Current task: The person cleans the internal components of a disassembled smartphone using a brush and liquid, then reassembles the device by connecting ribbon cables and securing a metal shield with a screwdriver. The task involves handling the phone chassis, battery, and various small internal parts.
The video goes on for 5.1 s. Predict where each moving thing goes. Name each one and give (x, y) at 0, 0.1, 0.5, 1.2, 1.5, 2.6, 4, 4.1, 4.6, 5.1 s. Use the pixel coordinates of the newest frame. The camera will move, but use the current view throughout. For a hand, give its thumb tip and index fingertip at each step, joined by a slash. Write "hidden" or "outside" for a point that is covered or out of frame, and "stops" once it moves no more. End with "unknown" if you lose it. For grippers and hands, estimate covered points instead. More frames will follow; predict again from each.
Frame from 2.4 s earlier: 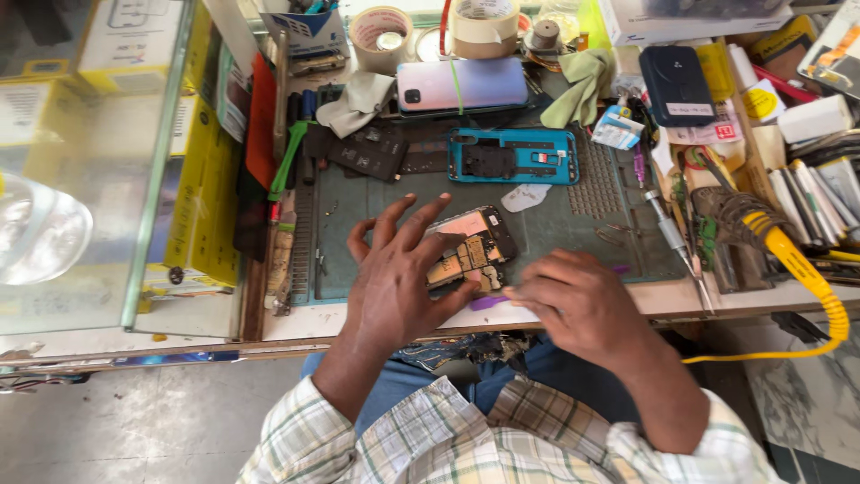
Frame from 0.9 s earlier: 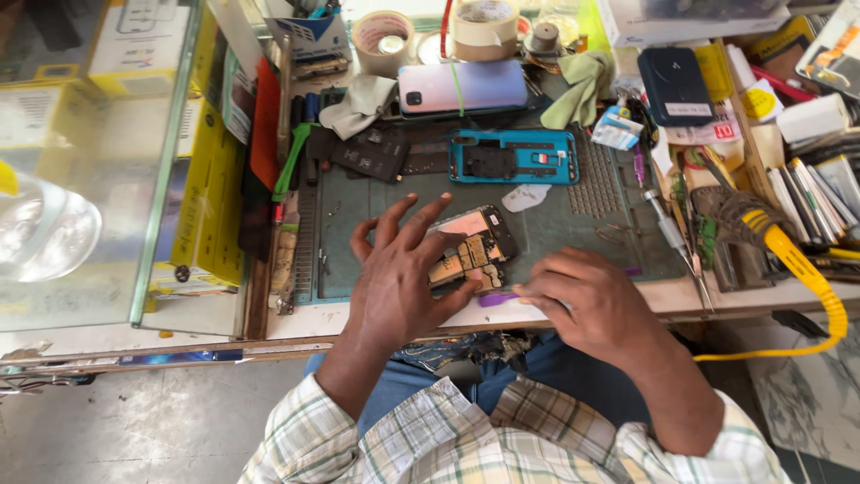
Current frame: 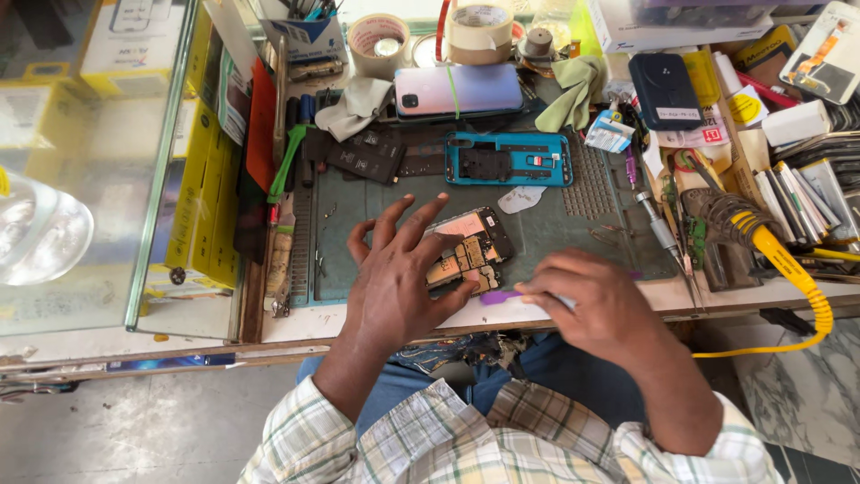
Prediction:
purple toothbrush: (548, 288) (556, 288) (538, 290) (636, 238) (625, 223) (626, 240) stops
opened smartphone chassis with battery: (453, 250) (451, 248) (451, 248) (452, 248) (445, 250) (443, 251) (443, 263) (439, 262) (431, 264) (430, 263)
phone motherboard with metal shields: (474, 263) (472, 264) (474, 264) (475, 263) (475, 266) (477, 260) (455, 250) (443, 251) (413, 256) (404, 259)
left hand: (473, 283)/(453, 246) (472, 285)/(452, 247) (476, 285)/(454, 249) (473, 284)/(454, 247) (484, 318)/(453, 248) (470, 314)/(454, 227) (455, 292)/(433, 222) (454, 294)/(424, 221) (408, 313)/(364, 250) (411, 309)/(374, 257)
right hand: (533, 299)/(527, 290) (544, 298)/(537, 287) (517, 300)/(514, 290) (609, 236)/(610, 222) (602, 217)/(608, 194) (498, 292)/(501, 212) (474, 289)/(448, 188) (461, 289)/(430, 189) (428, 284)/(407, 201) (410, 285)/(397, 207)

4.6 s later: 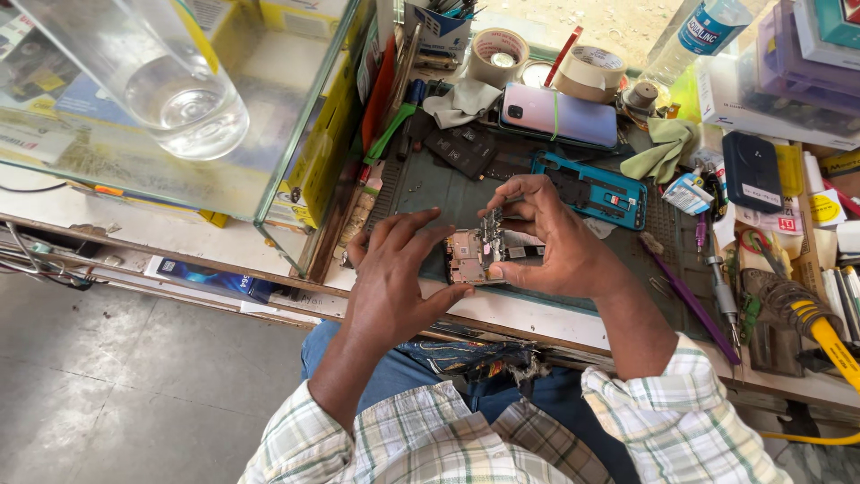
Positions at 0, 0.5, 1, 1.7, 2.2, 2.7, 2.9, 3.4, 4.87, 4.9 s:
phone motherboard with metal shields: (492, 245) (481, 246) (479, 243) (483, 238) (478, 241) (459, 252) (458, 251) (457, 253) (459, 261) (460, 261)
left hand: (470, 296)/(447, 227) (471, 294)/(450, 237) (471, 293)/(448, 243) (468, 306)/(467, 243) (470, 304)/(461, 244) (473, 296)/(445, 254) (468, 278)/(444, 257) (457, 263)/(442, 255) (450, 267)/(431, 228) (449, 268)/(431, 229)
right hand: (497, 274)/(503, 194) (479, 270)/(490, 197) (479, 266)/(492, 201) (485, 267)/(487, 207) (483, 272)/(484, 210) (469, 286)/(465, 217) (471, 290)/(462, 220) (508, 267)/(498, 242) (513, 299)/(500, 222) (514, 297)/(500, 222)

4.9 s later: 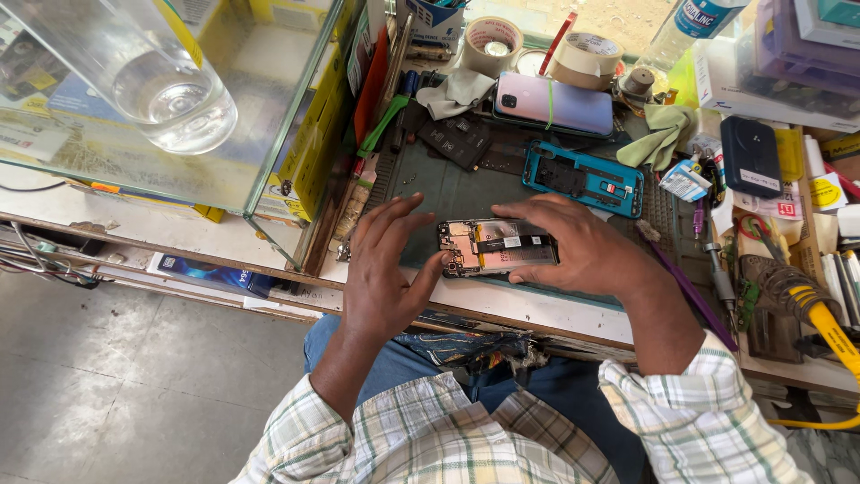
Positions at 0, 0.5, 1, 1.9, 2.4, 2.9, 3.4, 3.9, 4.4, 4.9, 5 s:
opened smartphone chassis with battery: (500, 246) (530, 292) (507, 385) (528, 415) (534, 422) (535, 422) (541, 427) (544, 432) (536, 425) (537, 420) (538, 417)
phone motherboard with metal shields: (458, 249) (489, 271) (499, 330) (543, 364) (550, 372) (550, 372) (554, 374) (551, 378) stops
left hand: (446, 255)/(428, 216) (436, 322)/(440, 268) (436, 323)/(534, 334) (479, 342)/(565, 369) (495, 352)/(572, 382) (505, 350)/(576, 393) (556, 385)/(564, 406) (559, 386)/(563, 418) (510, 359)/(570, 390) (502, 352)/(539, 368) (505, 346)/(528, 352)
right hand: (512, 284)/(498, 210) (527, 341)/(555, 265) (553, 380)/(559, 341) (586, 357)/(578, 350) (591, 362)/(581, 362) (592, 369)/(585, 367) (558, 370)/(556, 342) (552, 369)/(543, 355) (617, 382)/(608, 373) (611, 381)/(599, 378) (603, 375)/(593, 374)

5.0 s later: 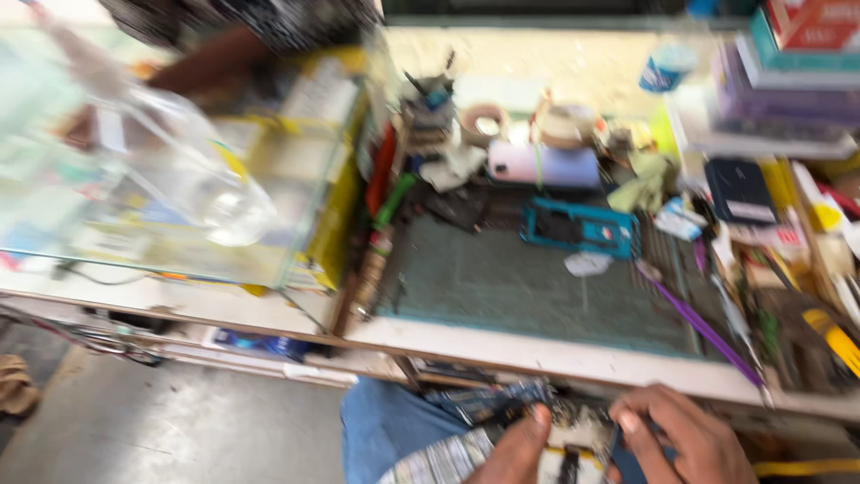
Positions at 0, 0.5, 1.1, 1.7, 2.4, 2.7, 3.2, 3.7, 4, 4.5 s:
left hand: (528, 389)/(556, 394) (539, 394)/(557, 392) (524, 398)/(600, 430) (522, 395)/(600, 430) (555, 406)/(601, 431) (557, 407)/(602, 430) (559, 415)/(583, 452) (579, 430)/(583, 440) (558, 417)/(582, 421) (569, 446)/(578, 422)
right hand: (626, 410)/(618, 411) (637, 413)/(636, 420) (617, 427)/(614, 411) (614, 421)/(608, 404) (602, 422)/(601, 398) (606, 427)/(604, 389) (614, 431)/(603, 412) (611, 431)/(606, 416) (614, 425)/(610, 412) (610, 421)/(606, 404)

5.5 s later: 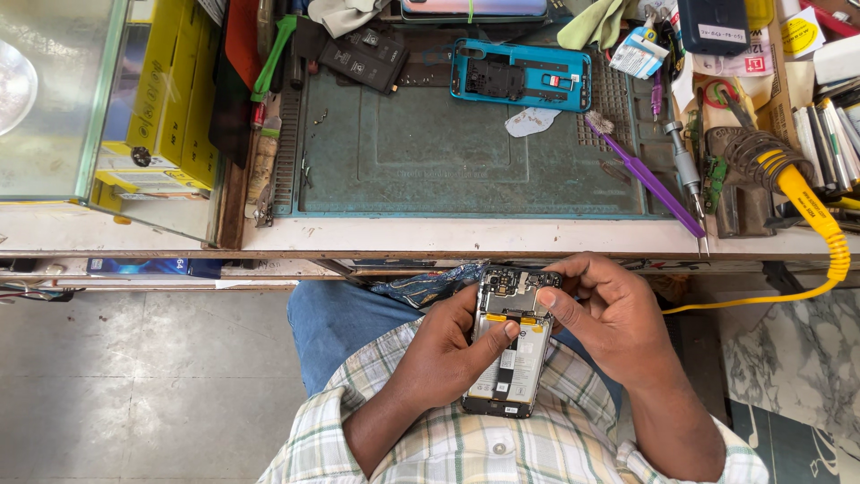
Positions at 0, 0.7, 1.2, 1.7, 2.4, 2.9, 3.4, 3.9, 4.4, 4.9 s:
opened smartphone chassis with battery: (509, 342) (512, 339) (511, 339) (512, 337) (508, 336) (507, 335) (492, 334) (436, 288) (415, 298) (417, 306)
phone motherboard with metal shields: (519, 292) (521, 290) (518, 289) (517, 287) (516, 285) (515, 285) (494, 286) (429, 241) (402, 261) (401, 261)
left hand: (516, 328)/(521, 308) (521, 340)/(522, 307) (519, 333)/(518, 311) (514, 382)/(517, 295) (510, 317)/(518, 304) (509, 312)/(517, 301) (492, 307)/(499, 295) (424, 274)/(435, 255) (401, 274)/(416, 270) (400, 270)/(410, 281)
right hand: (547, 297)/(546, 279) (551, 297)/(546, 281) (547, 297)/(543, 279) (547, 292)/(544, 277) (544, 292)/(540, 276) (542, 293)/(538, 276) (520, 291)/(519, 274) (456, 234)/(460, 222) (425, 244)/(428, 235) (426, 242)/(424, 230)

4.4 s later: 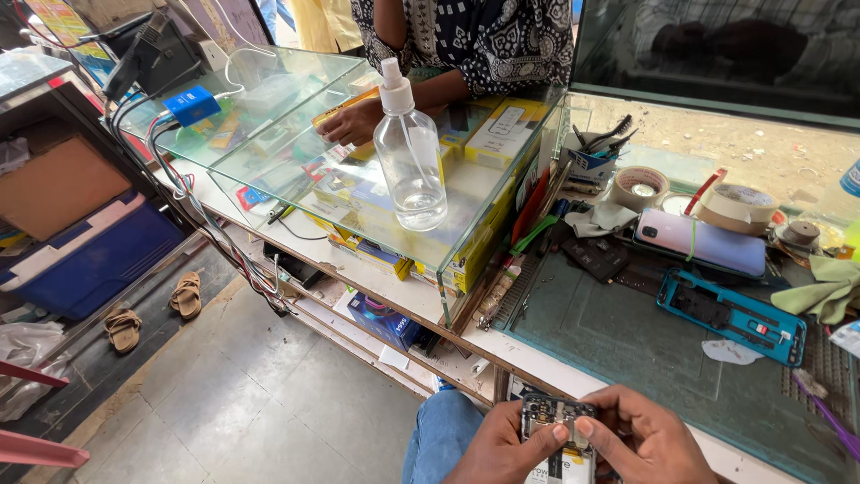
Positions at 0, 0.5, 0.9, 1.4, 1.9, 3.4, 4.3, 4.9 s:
opened smartphone chassis with battery: (558, 457) (559, 463) (558, 463) (561, 469) (563, 469) (570, 483) (579, 481) (574, 466)
phone motherboard with metal shields: (558, 418) (559, 417) (559, 418) (559, 418) (565, 422) (579, 442) (584, 435) (565, 409)
left hand: (559, 426)/(569, 431) (564, 420)/(565, 435) (564, 424)/(572, 428) (567, 426)/(568, 427) (570, 427)/(573, 436) (585, 443)/(581, 454) (589, 442)/(587, 450) (565, 414)/(581, 424)
right hand: (582, 415)/(583, 411) (585, 413)/(582, 404) (589, 415)/(584, 408) (599, 422)/(591, 409) (603, 451)/(590, 424) (591, 469)/(592, 448) (597, 457)/(597, 435) (637, 442)/(637, 416)

